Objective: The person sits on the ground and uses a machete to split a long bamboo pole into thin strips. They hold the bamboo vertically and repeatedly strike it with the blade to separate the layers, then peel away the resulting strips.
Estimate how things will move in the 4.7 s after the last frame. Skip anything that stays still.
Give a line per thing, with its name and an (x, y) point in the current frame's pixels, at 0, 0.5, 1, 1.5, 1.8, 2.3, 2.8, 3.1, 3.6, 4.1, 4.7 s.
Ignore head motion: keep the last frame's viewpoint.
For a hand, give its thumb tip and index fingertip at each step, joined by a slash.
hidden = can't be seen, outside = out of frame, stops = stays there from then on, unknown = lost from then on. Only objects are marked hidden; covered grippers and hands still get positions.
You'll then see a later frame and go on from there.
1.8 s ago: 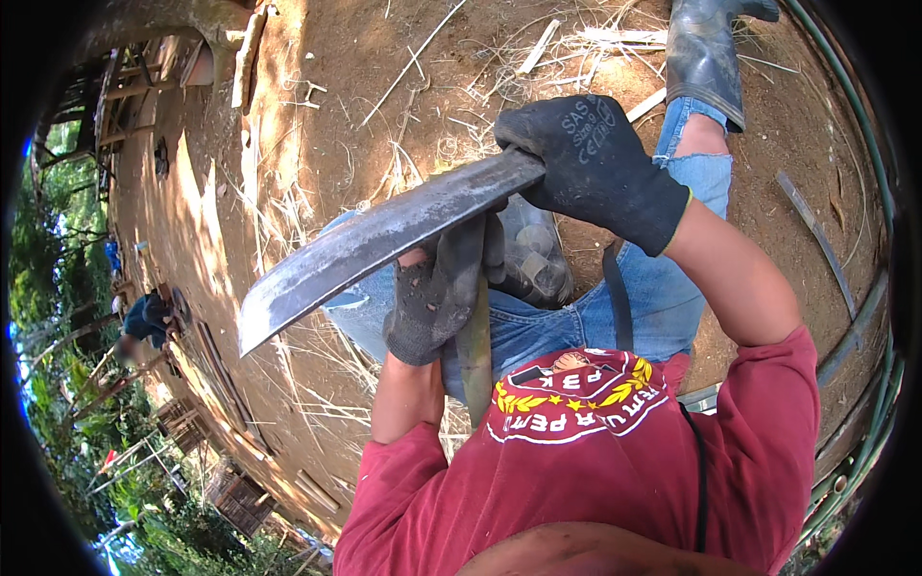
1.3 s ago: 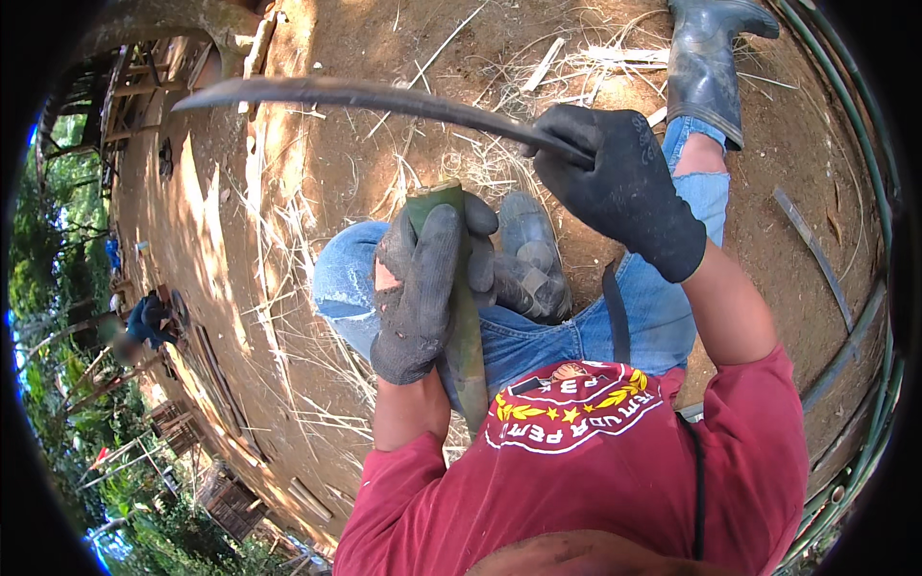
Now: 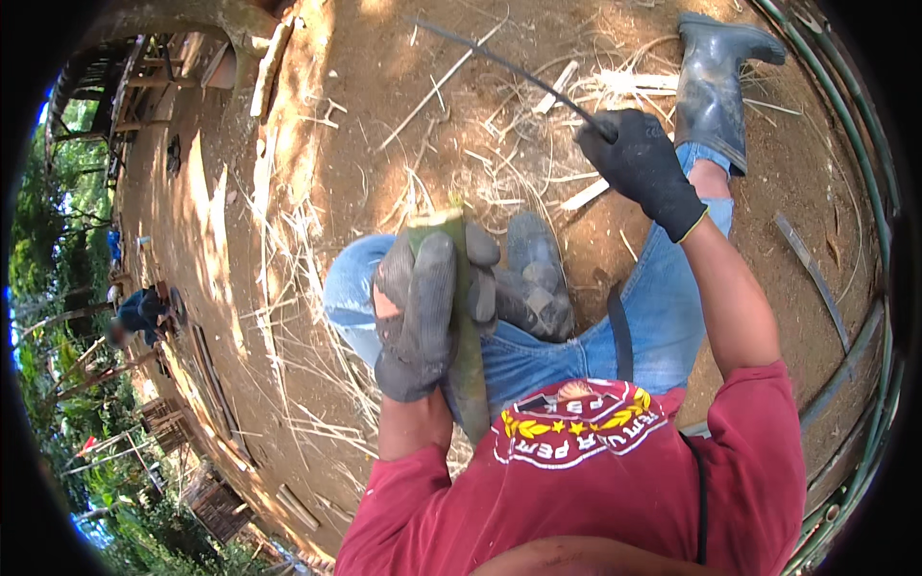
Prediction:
steel machete: (521, 72) (395, 276) (404, 266) (542, 94) (399, 155) (386, 288) (515, 80) (451, 96) (400, 276) (415, 249) (394, 215)
green bamboo strip: (462, 317) (467, 328) (468, 329) (457, 327) (462, 336) (462, 338) (489, 389) (469, 321) (472, 342) (468, 347) (461, 326)
left hand: (443, 239)/(477, 246) (432, 284)/(479, 250) (429, 265)/(475, 233) (446, 240)/(483, 255) (449, 249)/(481, 259) (442, 284)/(478, 255) (483, 285)/(505, 287) (445, 238)/(493, 226) (403, 285)/(472, 247) (472, 251)/(499, 243) (431, 241)/(496, 240)
right hand: (588, 132)/(599, 136) (528, 255)/(512, 210) (535, 244)/(529, 207) (596, 135)/(603, 133) (526, 214)/(535, 204) (500, 274)/(514, 235) (556, 134)/(566, 130) (553, 181)/(559, 176) (529, 261)/(516, 210) (540, 184)/(545, 162) (549, 219)/(540, 195)

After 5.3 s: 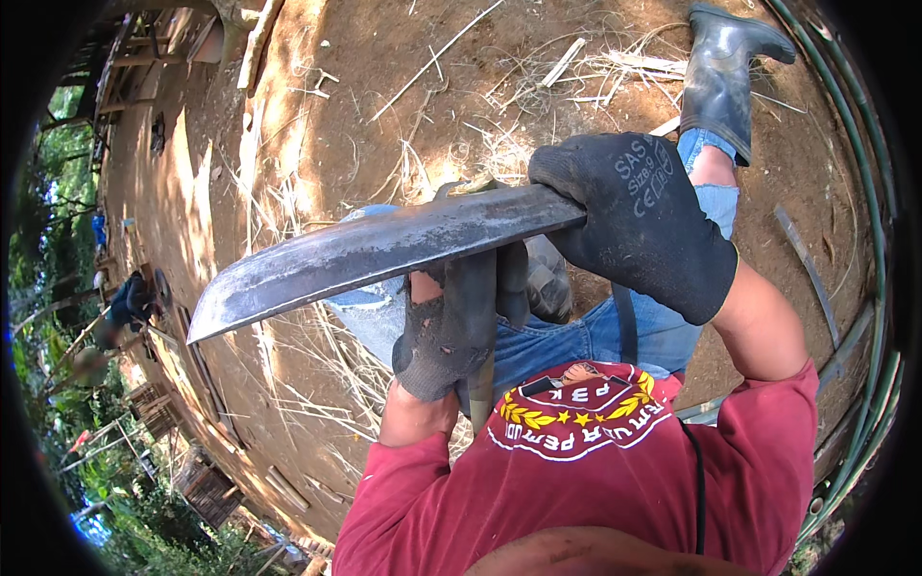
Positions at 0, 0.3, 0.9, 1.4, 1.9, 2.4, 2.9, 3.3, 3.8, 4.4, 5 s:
steel machete: (406, 240) (502, 74) (409, 247) (411, 247) (555, 82) (391, 259) (390, 271) (389, 268) (550, 62) (398, 256) (408, 255)
green bamboo strip: (486, 320) (496, 320) (486, 318) (484, 318) (466, 337) (472, 321) (469, 323) (468, 321) (452, 341) (469, 321) (474, 321)
left hand: (485, 205)/(521, 223) (434, 221)/(489, 224) (457, 235)/(506, 220) (460, 241)/(506, 216) (436, 239)/(495, 248) (428, 259)/(475, 218) (408, 270)/(468, 229) (421, 258)/(470, 218) (411, 272)/(471, 272) (466, 250)/(486, 223) (453, 271)/(465, 224)
right hand: (547, 214)/(554, 192) (584, 124)/(592, 123) (553, 239)/(580, 210) (562, 235)/(559, 205) (634, 116)/(641, 121) (525, 250)/(549, 216) (541, 249)/(531, 192) (529, 257)/(540, 202) (603, 108)/(613, 108) (547, 223)/(536, 185) (560, 226)/(553, 193)

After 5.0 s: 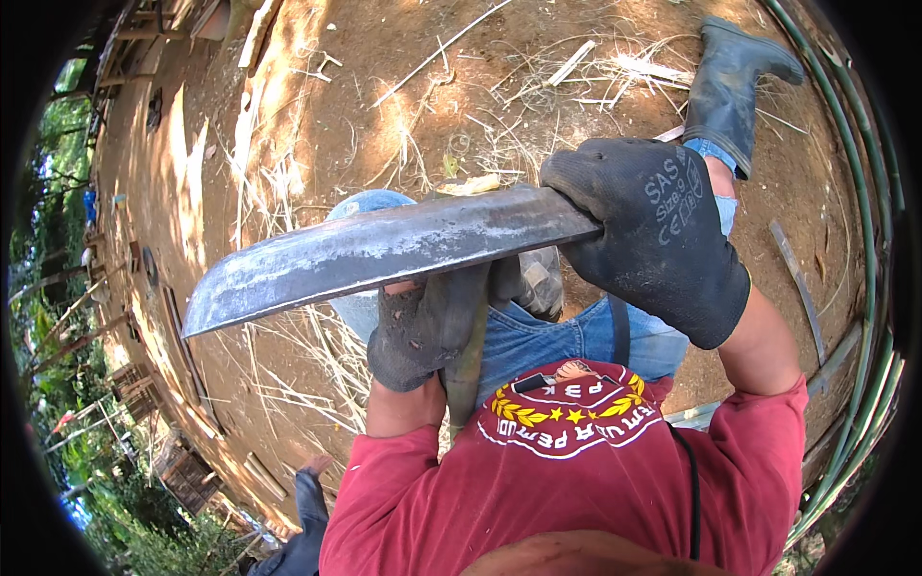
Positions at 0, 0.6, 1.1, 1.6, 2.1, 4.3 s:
steel machete: (409, 242) (562, 55) (409, 248) (405, 245) (417, 248) (459, 57)
green bamboo strip: (474, 314) (473, 306) (478, 302) (479, 309) (479, 324) (500, 263)
left hand: (455, 261)/(470, 214) (459, 196)/(510, 210) (476, 238)/(505, 227) (477, 239)/(501, 198) (520, 241)/(499, 185) (552, 233)/(528, 201)
right hand: (566, 222)/(562, 189) (637, 137)/(644, 140) (570, 224)/(560, 186) (565, 220)/(551, 180) (580, 230)/(568, 189) (607, 220)/(605, 205)

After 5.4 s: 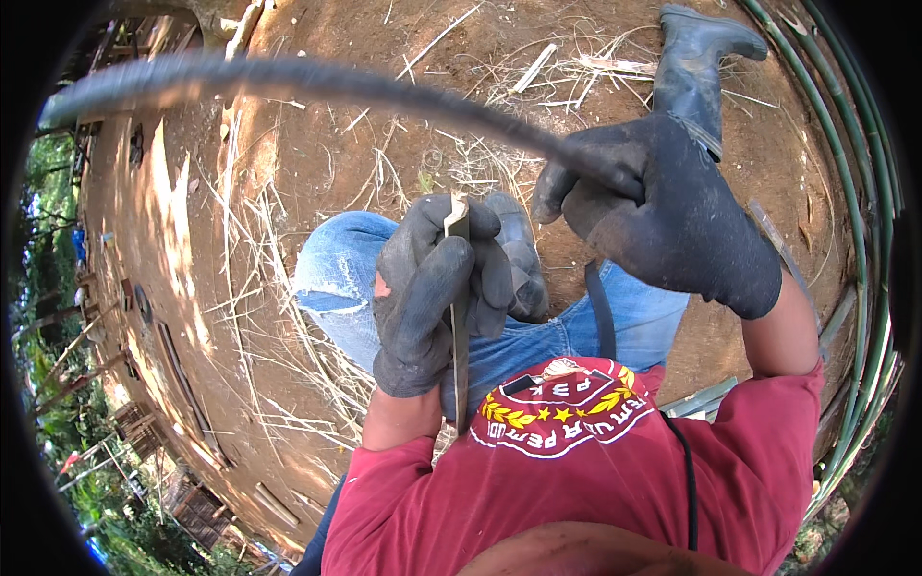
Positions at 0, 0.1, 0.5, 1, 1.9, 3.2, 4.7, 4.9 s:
steel machete: (403, 96) (387, 235) (383, 274) (400, 262) (385, 252) (433, 314) (412, 238) (494, 108)
green bamboo strip: (458, 310) (461, 313) (472, 327) (472, 330) (457, 322) (475, 370) (468, 347) (440, 313)
left hand: (445, 234)/(490, 207) (438, 245)/(486, 211) (472, 262)/(473, 230) (476, 256)/(488, 230) (408, 253)/(472, 226) (536, 277)/(484, 237) (453, 293)/(481, 242) (389, 257)/(483, 221)
right hand: (571, 210)/(563, 209) (558, 232)/(555, 221) (521, 271)/(537, 246) (544, 247)/(552, 229) (559, 253)/(550, 243) (573, 256)/(581, 233) (553, 229)/(561, 211) (596, 169)/(608, 174)

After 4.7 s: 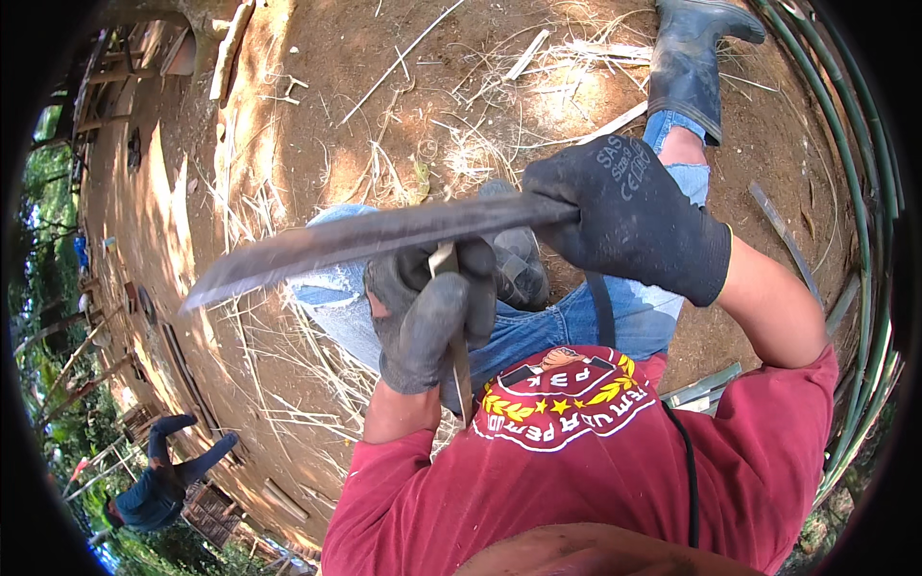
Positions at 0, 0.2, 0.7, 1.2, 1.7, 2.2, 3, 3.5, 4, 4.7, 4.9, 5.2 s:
steel machete: (403, 229) (485, 97) (389, 196) (550, 46) (394, 140) (407, 254) (472, 254) (436, 176) (420, 299) (423, 311) (428, 276) (430, 325)
green bamboo strip: (458, 338) (429, 304) (443, 307) (434, 294) (447, 299) (503, 295) (518, 285) (501, 255) (518, 227) (535, 239) (512, 301) (519, 241)
left hand: (441, 284)/(471, 231) (375, 249)/(472, 210) (393, 220)/(465, 193) (400, 194)/(464, 175) (439, 214)/(473, 175) (539, 248)/(540, 230) (535, 251)/(530, 225) (524, 237)/(520, 209) (518, 263)/(514, 231) (531, 295)/(544, 251) (524, 288)/(543, 250) (516, 290)/(535, 250)
right hand: (546, 217)/(554, 198) (590, 155)/(604, 160) (561, 219)/(562, 215) (566, 138)/(550, 148) (555, 211)/(548, 198) (580, 258)/(584, 245) (613, 197)/(625, 181) (617, 228)/(608, 218) (574, 278)/(578, 252) (586, 280)/(596, 260) (587, 266)/(597, 247) (589, 285)/(592, 257)

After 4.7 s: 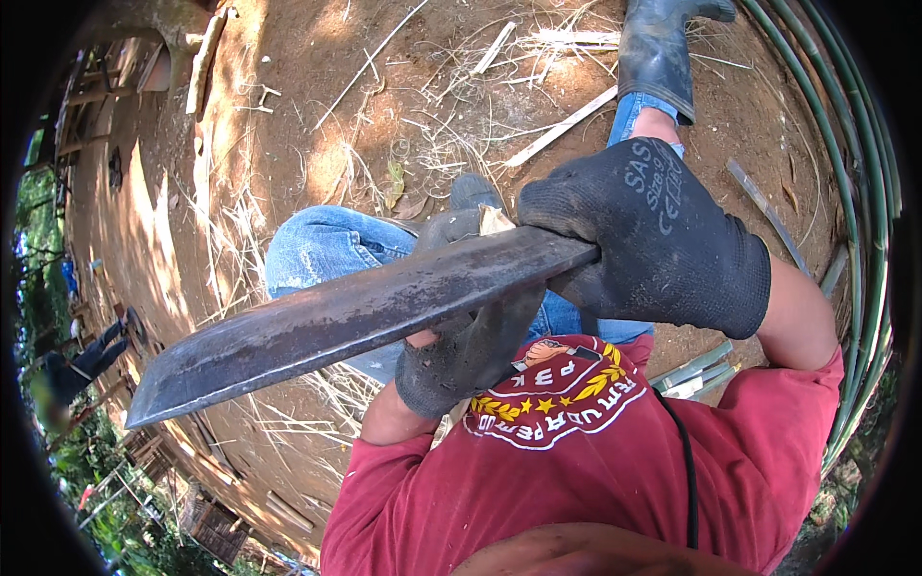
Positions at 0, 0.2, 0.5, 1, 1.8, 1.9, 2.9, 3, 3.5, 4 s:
steel machete: (389, 304) (394, 269) (397, 316) (388, 318) (390, 276) (389, 275) (406, 100) (364, 203) (353, 290) (469, 95)
green bamboo strip: (494, 223) (476, 287) (479, 227) (484, 234) (492, 222) (495, 219) (427, 309) (427, 329) (437, 324) (449, 306)
left hand: (492, 278)/(505, 235) (486, 273)/(504, 234) (478, 275)/(497, 234) (499, 306)/(494, 248) (514, 295)/(494, 242) (508, 282)/(499, 241) (434, 220)/(452, 210) (442, 222)/(452, 213) (438, 267)/(462, 230) (443, 289)/(454, 273)
right hand: (551, 261)/(559, 239) (553, 248)/(561, 227) (555, 265)/(555, 237) (542, 284)/(542, 254) (540, 260)/(559, 241) (541, 259)/(555, 236) (553, 185)/(554, 179) (520, 212)/(543, 197) (480, 251)/(490, 219) (534, 144)/(540, 138)

